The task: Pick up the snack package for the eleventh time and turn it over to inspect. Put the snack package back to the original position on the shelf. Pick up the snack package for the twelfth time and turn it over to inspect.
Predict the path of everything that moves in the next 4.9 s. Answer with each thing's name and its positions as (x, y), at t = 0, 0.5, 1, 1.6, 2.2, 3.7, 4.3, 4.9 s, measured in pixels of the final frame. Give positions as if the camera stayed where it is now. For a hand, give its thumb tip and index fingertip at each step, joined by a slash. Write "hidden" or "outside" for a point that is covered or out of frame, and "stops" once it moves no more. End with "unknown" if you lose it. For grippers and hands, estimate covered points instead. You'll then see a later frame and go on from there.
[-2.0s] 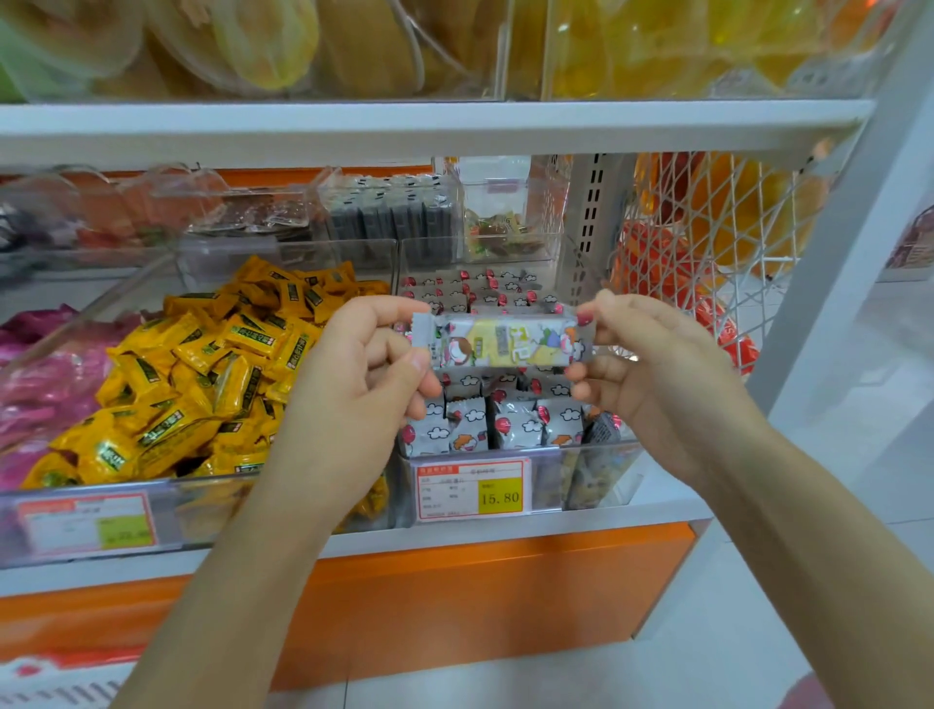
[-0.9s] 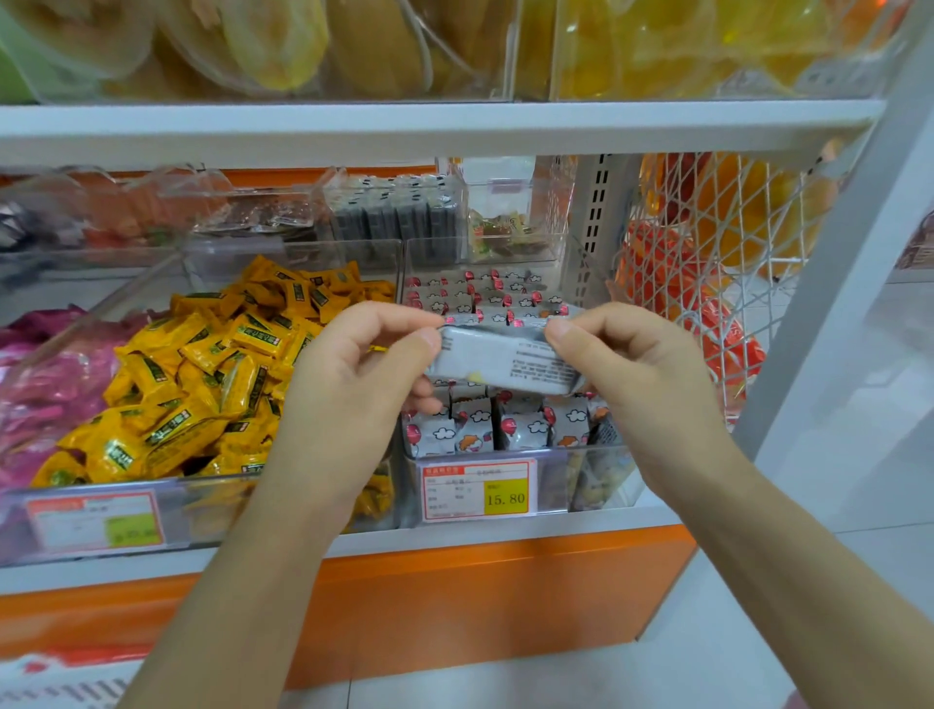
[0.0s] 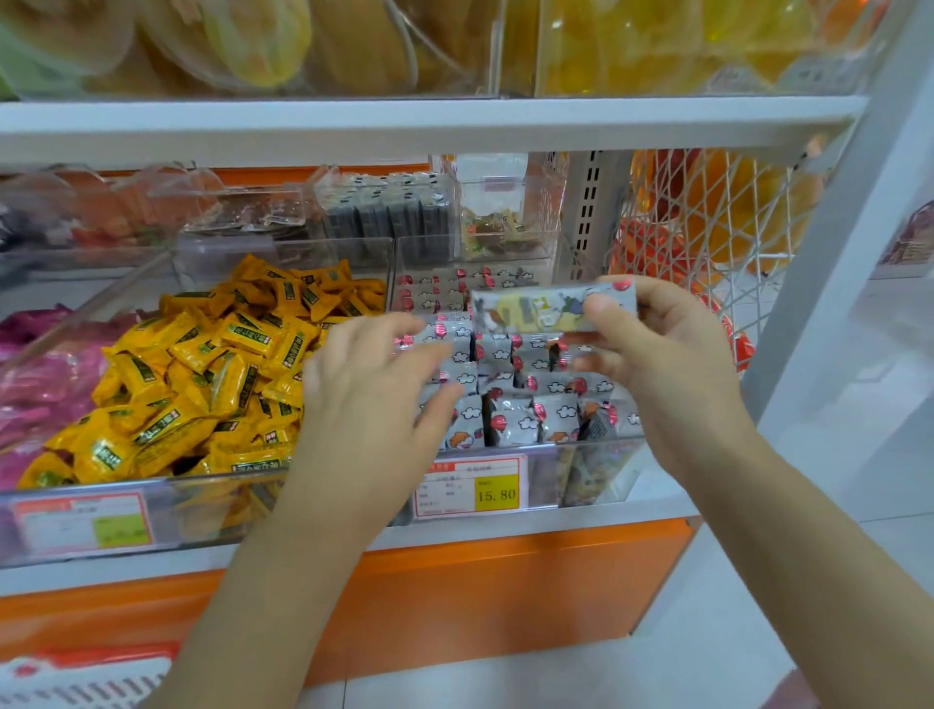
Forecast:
silver cartoon snack packet: (552, 308) (482, 360) hidden hidden hidden hidden hidden hidden
silver cartoon snack packet: hidden hidden hidden (463, 388) (501, 317) (494, 332) (495, 355) (487, 370)
left hand: (458, 374)/(453, 337) (467, 427)/(468, 424) (451, 412)/(459, 407) (422, 373)/(438, 373) (422, 336)/(434, 326) (409, 343)/(422, 343) (440, 345)/(448, 311) (433, 325)/(422, 367)
right hand: (587, 299)/(585, 286) (473, 352)/(489, 319) (442, 387)/(449, 383) (440, 359)/(447, 357) (573, 290)/(565, 300) (562, 309)/(557, 315) (538, 326)/(539, 327) (524, 326)/(534, 354)

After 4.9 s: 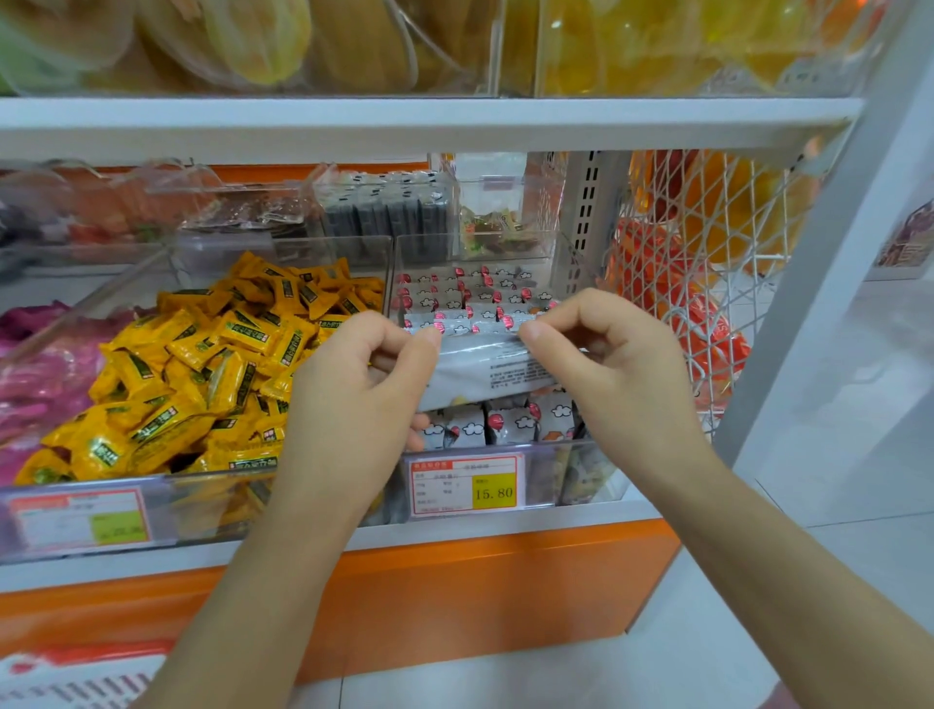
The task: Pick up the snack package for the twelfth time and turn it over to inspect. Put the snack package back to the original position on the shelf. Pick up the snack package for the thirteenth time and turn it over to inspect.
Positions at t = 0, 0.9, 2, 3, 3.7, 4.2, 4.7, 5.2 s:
silver cartoon snack packet: (485, 368) (494, 315) (460, 379) hidden hidden hidden hidden hidden
silver cartoon snack packet: hidden hidden hidden (476, 309) (513, 337) (500, 324) (507, 330) (503, 356)
left hand: (431, 324)/(420, 365) (464, 328)/(429, 259) (437, 375)/(430, 327) (430, 359)/(409, 296) (448, 324)/(451, 341) (411, 331)/(450, 326) (437, 347)/(449, 291) (462, 365)/(465, 299)
right hand: (522, 325)/(532, 352) (530, 329)/(537, 273) (442, 367)/(444, 359) (515, 270)/(515, 275) (574, 316)/(574, 331) (568, 332)/(564, 322) (575, 334)/(586, 329) (551, 343)/(541, 323)

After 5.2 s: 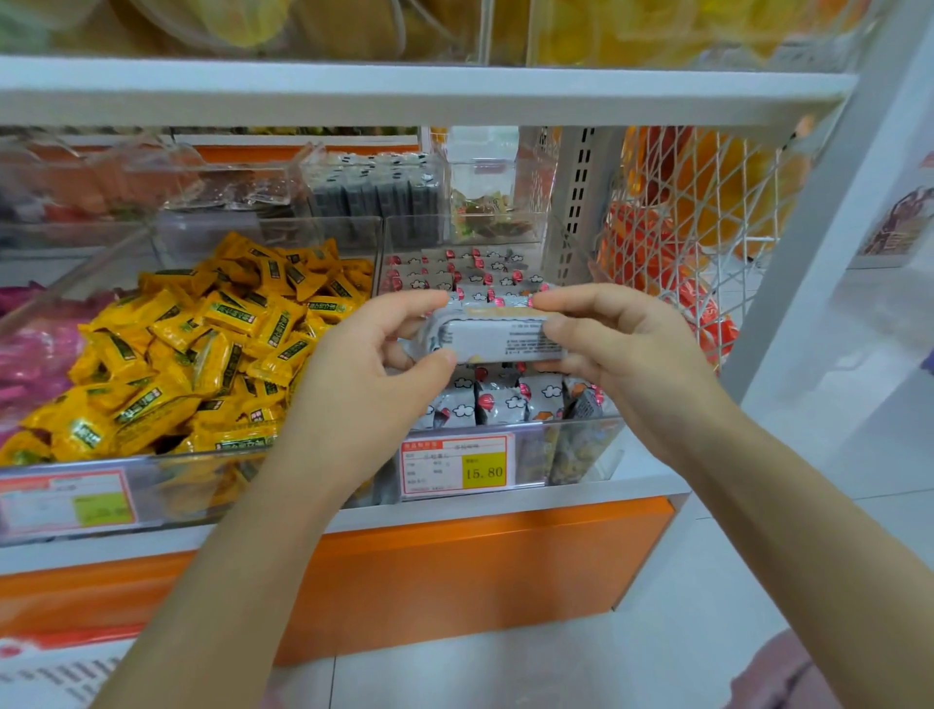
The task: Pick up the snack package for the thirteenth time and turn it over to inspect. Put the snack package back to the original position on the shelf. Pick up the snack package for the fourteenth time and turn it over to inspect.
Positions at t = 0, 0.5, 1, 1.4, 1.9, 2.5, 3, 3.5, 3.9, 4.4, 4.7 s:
silver cartoon snack packet: (493, 335) (497, 347) (494, 350) (515, 359) (507, 348) (494, 338) (534, 278) (466, 303) hidden hidden hidden
silver cartoon snack packet: hidden hidden hidden hidden hidden hidden hidden hidden hidden (459, 274) (518, 300)
left hand: (452, 344)/(455, 277) (457, 325)/(452, 322) (443, 309)/(434, 343) (454, 322)/(464, 349) (473, 332)/(465, 313) (447, 324)/(462, 289) (447, 315)/(440, 270) (451, 351)/(442, 334) (436, 359)/(411, 285) (429, 345)/(410, 283) (441, 324)/(433, 258)
right hand: (541, 322)/(532, 301) (533, 305)/(532, 325) (528, 310)/(527, 334) (562, 310)/(544, 345) (555, 318)/(553, 354) (559, 305)/(542, 337) (570, 280)/(580, 246) (447, 300)/(458, 265) (468, 281)/(436, 283) (479, 225)/(481, 228) (581, 274)/(578, 289)

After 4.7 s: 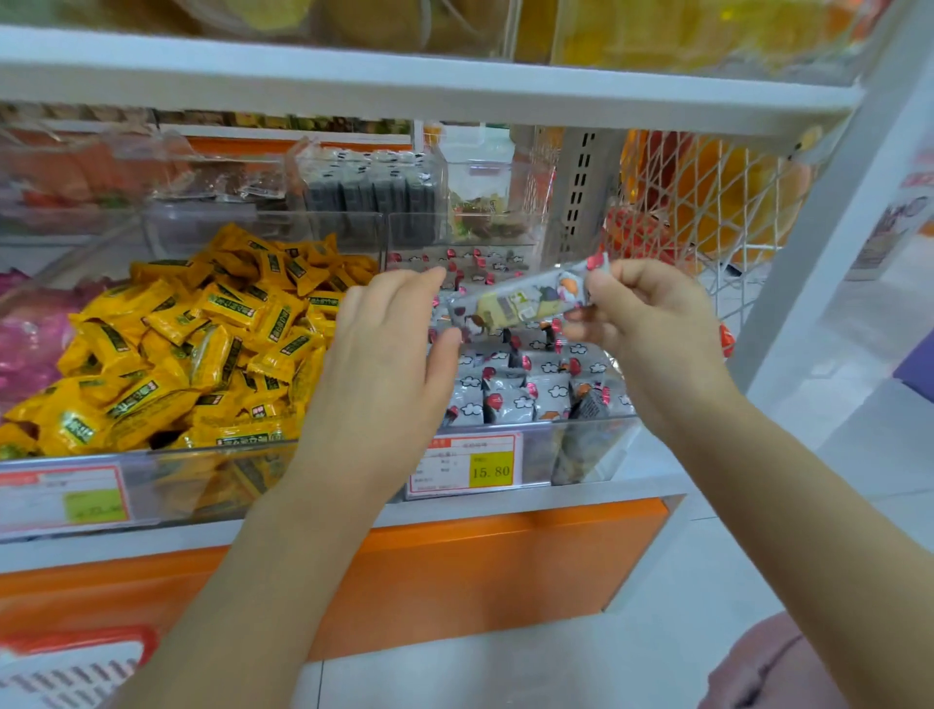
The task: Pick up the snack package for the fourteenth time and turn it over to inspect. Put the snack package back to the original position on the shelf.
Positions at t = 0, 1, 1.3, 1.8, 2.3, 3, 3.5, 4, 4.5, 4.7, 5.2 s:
silver cartoon snack packet: (525, 300) (519, 314) (519, 318) (528, 321) (544, 335) (534, 347) (523, 304) (467, 275) (460, 288) hidden hidden
left hand: (452, 320)/(444, 254) (435, 293)/(435, 311) (433, 313)/(443, 298) (461, 307)/(461, 305) (499, 330)/(495, 292) (481, 309)/(482, 334) (478, 289)/(449, 248) (442, 328)/(410, 258) stops
right hand: (589, 275)/(586, 290) (586, 338)/(600, 323) (600, 331)/(607, 318) (591, 323)/(600, 311) (590, 312)/(593, 332) (579, 315)/(570, 340) (559, 307)/(554, 273) (460, 261)/(480, 232) (435, 297)/(451, 258) (441, 305)/(437, 312) (428, 285)/(432, 284)

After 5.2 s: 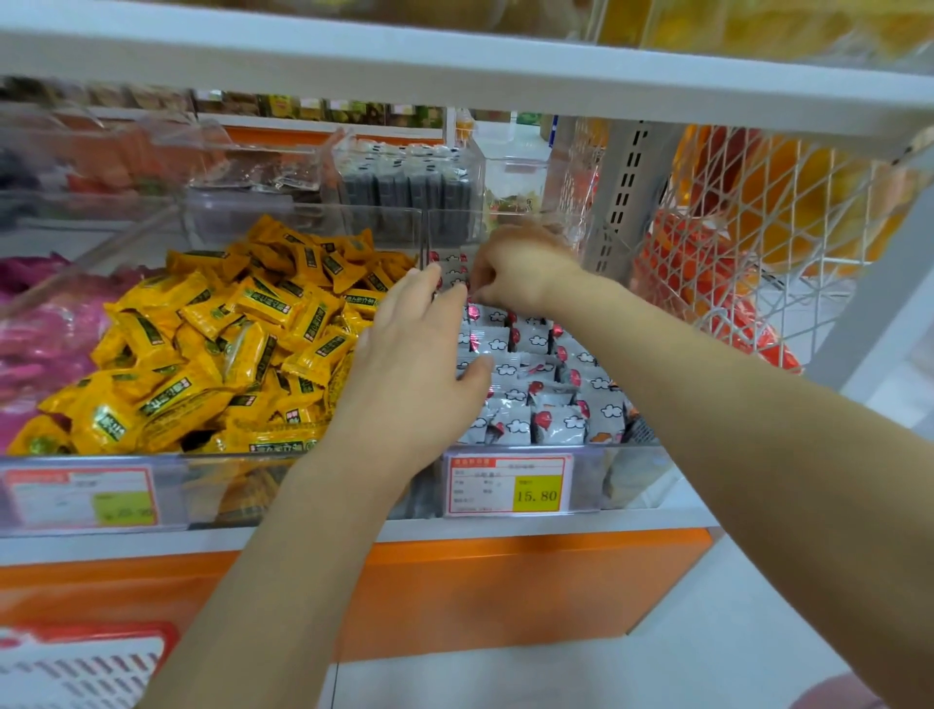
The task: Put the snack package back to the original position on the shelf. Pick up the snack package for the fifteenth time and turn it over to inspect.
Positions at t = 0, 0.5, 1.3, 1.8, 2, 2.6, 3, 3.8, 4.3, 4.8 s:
silver cartoon snack packet: hidden (576, 265) (587, 330) (592, 327) (588, 339) (583, 343) (603, 366) (600, 377) (588, 322) (514, 258)
left hand: (489, 344)/(458, 262) (484, 326)/(462, 266) (504, 293)/(513, 324) (503, 350)/(525, 299) (501, 357)/(522, 288) (525, 336)/(529, 308) (550, 376)/(535, 340) (581, 351)/(586, 327) (580, 336)/(532, 241) (495, 342)/(460, 260)
right hand: (469, 287)/(473, 287) (638, 211)/(634, 223) (671, 351)/(663, 326) (675, 341)/(678, 313) (684, 320)/(663, 312) (639, 362)/(657, 328) (637, 349)/(632, 336) (630, 336)/(625, 371) (618, 332)/(621, 269) (515, 248)/(521, 227)

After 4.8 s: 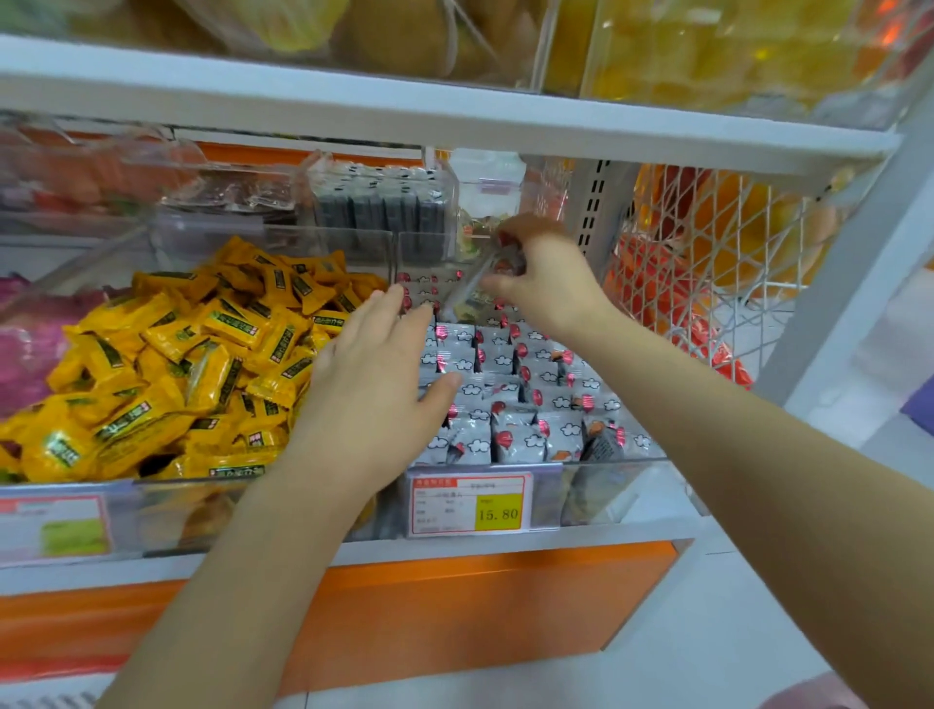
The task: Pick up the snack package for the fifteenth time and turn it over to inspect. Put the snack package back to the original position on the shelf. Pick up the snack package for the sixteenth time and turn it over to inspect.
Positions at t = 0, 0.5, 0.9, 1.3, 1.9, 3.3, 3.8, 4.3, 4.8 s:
silver cartoon snack packet: hidden hidden hidden (509, 252) (577, 345) (560, 354) (553, 376) (552, 395) (548, 394)
left hand: (459, 363)/(426, 283) (461, 363)/(433, 294) (459, 366)/(435, 297) (450, 341)/(430, 281) (486, 339)/(507, 341) (506, 358)/(526, 355) (501, 380)/(516, 321) (509, 358)/(506, 371) (502, 347)/(503, 371)
right hand: (480, 271)/(487, 251) (462, 309)/(442, 322) (434, 297)/(444, 301) (555, 214)/(556, 216) (649, 327)/(644, 341) (630, 355)/(639, 342) (604, 364)/(596, 341) (593, 352)/(591, 371) (590, 352)/(589, 385)

